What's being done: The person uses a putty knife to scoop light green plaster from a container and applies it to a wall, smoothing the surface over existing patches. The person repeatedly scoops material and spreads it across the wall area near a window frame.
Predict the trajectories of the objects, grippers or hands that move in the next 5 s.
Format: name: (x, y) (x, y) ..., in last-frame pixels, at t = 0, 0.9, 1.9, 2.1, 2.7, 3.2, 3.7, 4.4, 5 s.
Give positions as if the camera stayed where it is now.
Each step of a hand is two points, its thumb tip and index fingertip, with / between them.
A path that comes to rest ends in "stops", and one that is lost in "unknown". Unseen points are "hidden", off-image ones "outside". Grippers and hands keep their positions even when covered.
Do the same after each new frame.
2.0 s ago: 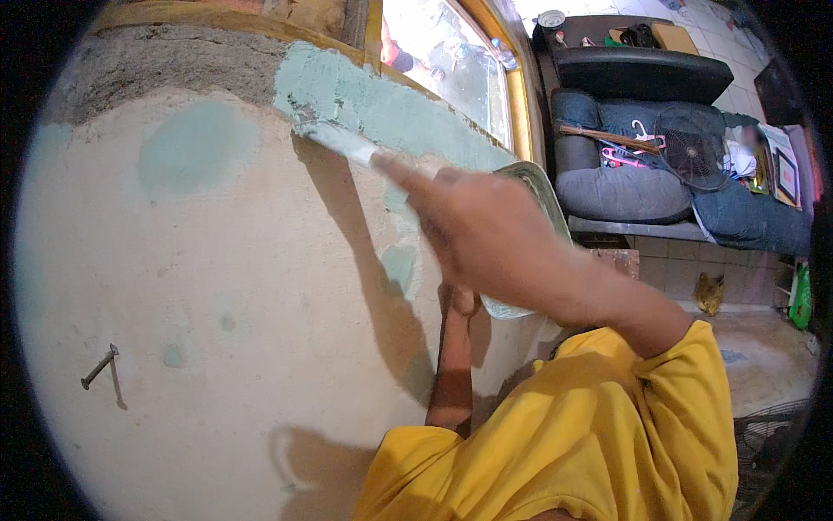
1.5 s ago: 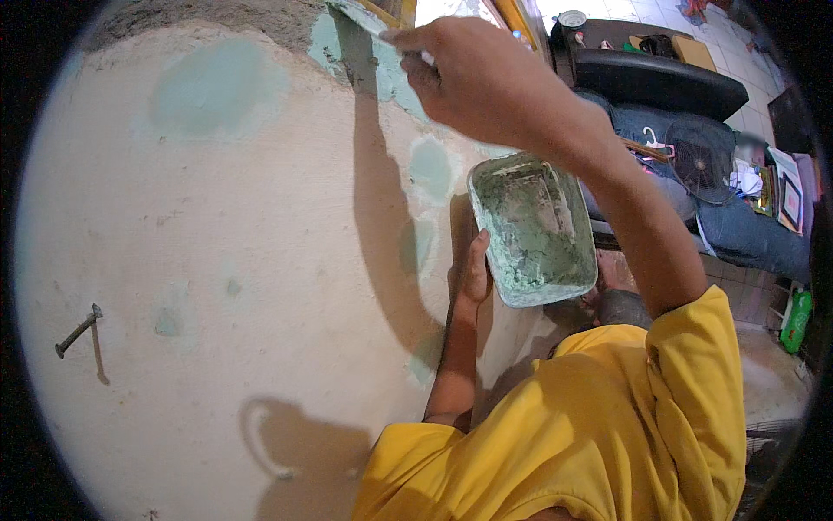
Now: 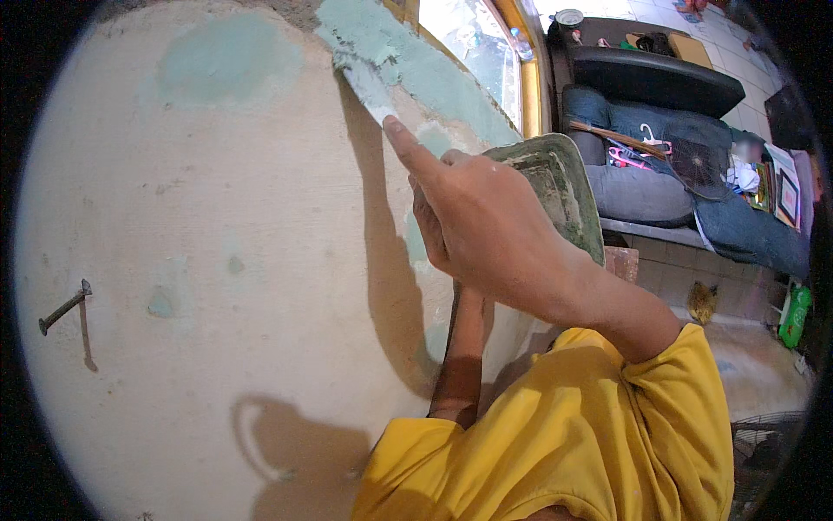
metal putty knife: (384, 115) (370, 134) (439, 57) (398, 53) (433, 28) (450, 132) (412, 77) (608, 215) (654, 210)
rectangular plastic plaster container: (547, 202) (540, 205) (537, 235) (540, 224) (537, 222) (532, 216) (534, 221) (538, 225) (547, 224)
left hand: (481, 218)/(487, 208) (481, 218)/(491, 208) (482, 218)/(497, 208) (480, 222)/(483, 215) (485, 215)/(494, 208) (479, 215)/(495, 202) (476, 216)/(475, 211) (493, 214)/(503, 203) (518, 212)/(502, 196)
right hand: (435, 188)/(408, 120) (430, 225)/(403, 141) (479, 128)/(443, 69) (439, 115)/(414, 66) (467, 71)/(447, 37) (493, 183)/(469, 136) (453, 136)/(430, 86) (650, 233)/(619, 216) (693, 226)/(669, 205)

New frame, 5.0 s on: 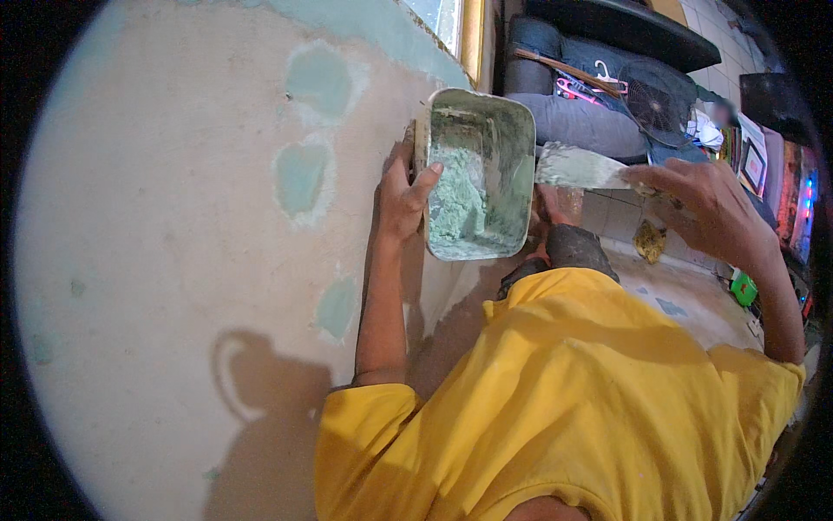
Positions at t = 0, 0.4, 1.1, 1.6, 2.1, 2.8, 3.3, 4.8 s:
metal putty knife: (612, 175) (575, 155) (560, 180) (567, 155) (585, 155) (564, 178) (565, 190) hidden
rectangular plastic plaster container: (478, 175) (481, 180) (478, 181) (473, 187) (474, 182) (484, 192) (474, 201) (471, 211)
left hand: (439, 164)/(424, 140) (461, 178)/(424, 132) (433, 179)/(414, 153) (419, 187)/(417, 154) (427, 175)/(411, 145) (471, 191)/(414, 140) (432, 200)/(415, 168) (430, 213)/(415, 168)
right hand: (660, 202)/(633, 173) (599, 163)/(589, 152) (583, 177)/(568, 189) (594, 166)/(576, 162) (617, 172)/(603, 152) (588, 197)/(582, 183) (584, 185)/(561, 193) outside

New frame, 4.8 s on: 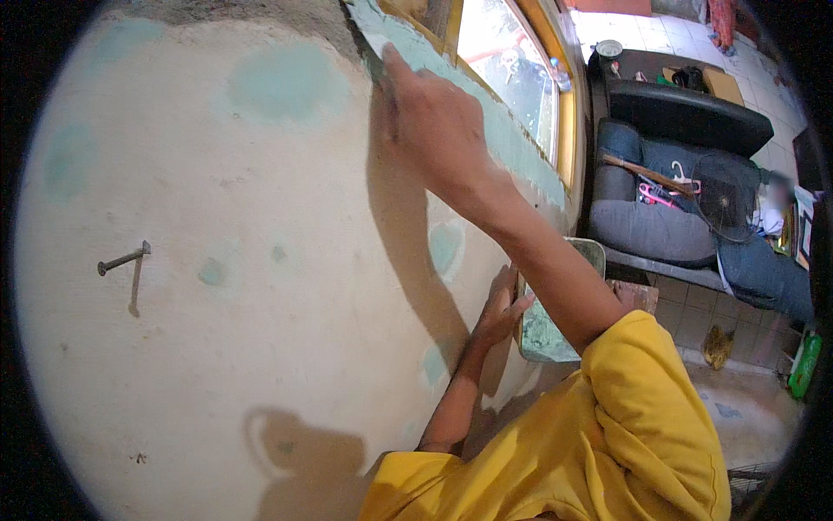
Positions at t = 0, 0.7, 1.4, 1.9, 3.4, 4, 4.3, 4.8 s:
metal putty knife: (383, 44) (390, 45) (383, 51) (356, 56) (399, 16) outside (478, 9) (432, 38)
left hand: (528, 299)/(520, 263) (533, 301)/(523, 272) (528, 301)/(522, 272) (530, 303)/(523, 274) (528, 310)/(527, 304) (531, 310)/(522, 285) (536, 305)/(518, 268) (540, 298)/(526, 259)
right hand: (391, 96)/(389, 53) (397, 96)/(397, 53) (397, 109)/(398, 58) (384, 105)/(382, 60) (425, 16)/(403, 7) (516, 10)/(503, 1) (495, 27)/(493, 6) (467, 27)/(471, 32)

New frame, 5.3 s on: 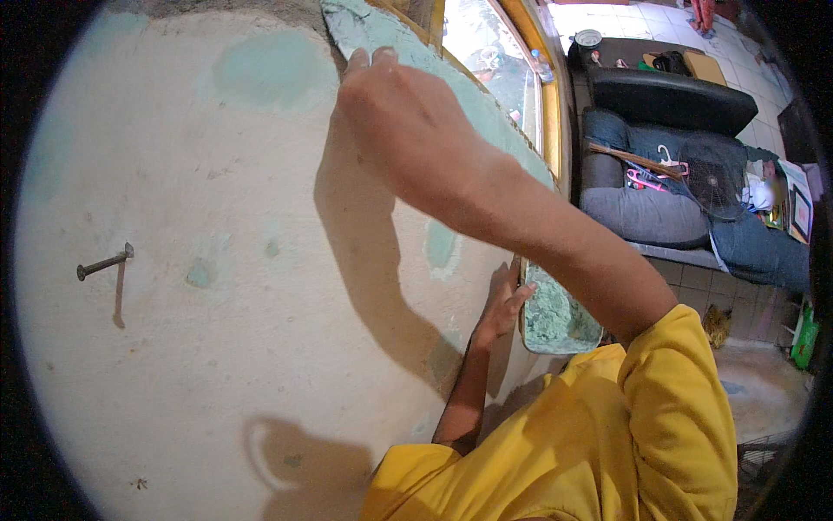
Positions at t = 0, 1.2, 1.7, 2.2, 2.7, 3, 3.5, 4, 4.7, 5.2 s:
metal putty knife: (353, 47) (402, 24) (438, 24) (408, 131) (442, 48) (433, 139) (451, 57) (495, 96) (579, 216) (593, 237)
right hand: (369, 113)/(369, 76) (416, 57)/(417, 51) (455, 52)/(449, 38) (435, 193)/(424, 141) (452, 70)/(448, 57) (451, 196)/(437, 148) (460, 84)/(454, 61) (497, 125)/(490, 92) (610, 244)/(592, 213) (626, 255)/(610, 236)

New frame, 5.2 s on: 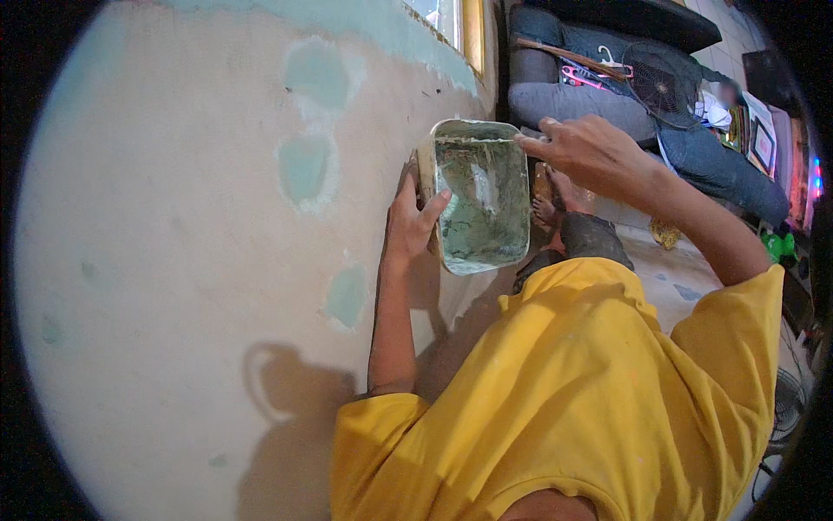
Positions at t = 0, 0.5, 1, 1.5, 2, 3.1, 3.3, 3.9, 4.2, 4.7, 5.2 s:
metal putty knife: (513, 139) (518, 147) (530, 202) (545, 216) outside (244, 37) (275, 38) (182, 53) outside (160, 41) (274, 11)
rectangular plastic plaster container: (478, 197) (478, 202) (474, 184) (480, 181) (491, 230) (485, 248) stops
left hand: (450, 192)/(425, 161) (458, 201)/(417, 156) (449, 181)/(410, 150) (454, 187)/(420, 164) (461, 228)/(430, 190) (460, 248)/(435, 211) (463, 250)/(432, 213) (462, 249)/(436, 215) (464, 248)/(431, 210) stops
right hand: (555, 160)/(534, 137) (548, 171)/(533, 147) (564, 240)/(540, 192) (573, 227)/(563, 210) outside (249, 79)/(253, 27) (272, 75)/(267, 21) (176, 78)/(189, 38) (257, 12)/outside (160, 83)/(176, 47) (277, 37)/(277, 4)

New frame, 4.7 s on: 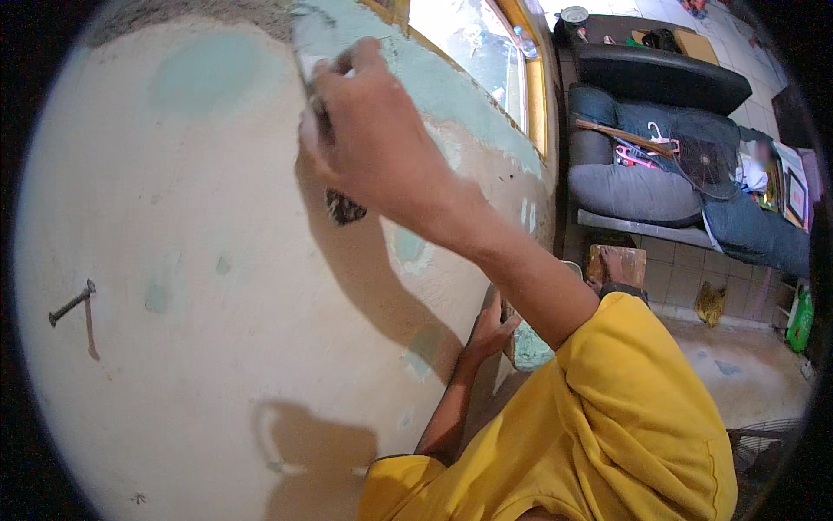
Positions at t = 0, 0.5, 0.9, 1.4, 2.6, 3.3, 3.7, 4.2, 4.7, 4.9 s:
metal putty knife: (316, 78) (401, 82) (438, 133) (406, 160) (400, 156) (391, 136) (335, 117) (351, 65) (342, 55) (317, 147)
right hand: (313, 114)/(328, 89) (403, 106)/(403, 76) (444, 171)/(432, 124) (417, 199)/(411, 162) (413, 194)/(405, 149) (395, 178)/(389, 128) (336, 154)/(334, 117) (346, 96)/(353, 62) (340, 89)/(347, 51) (331, 202)/(323, 152)

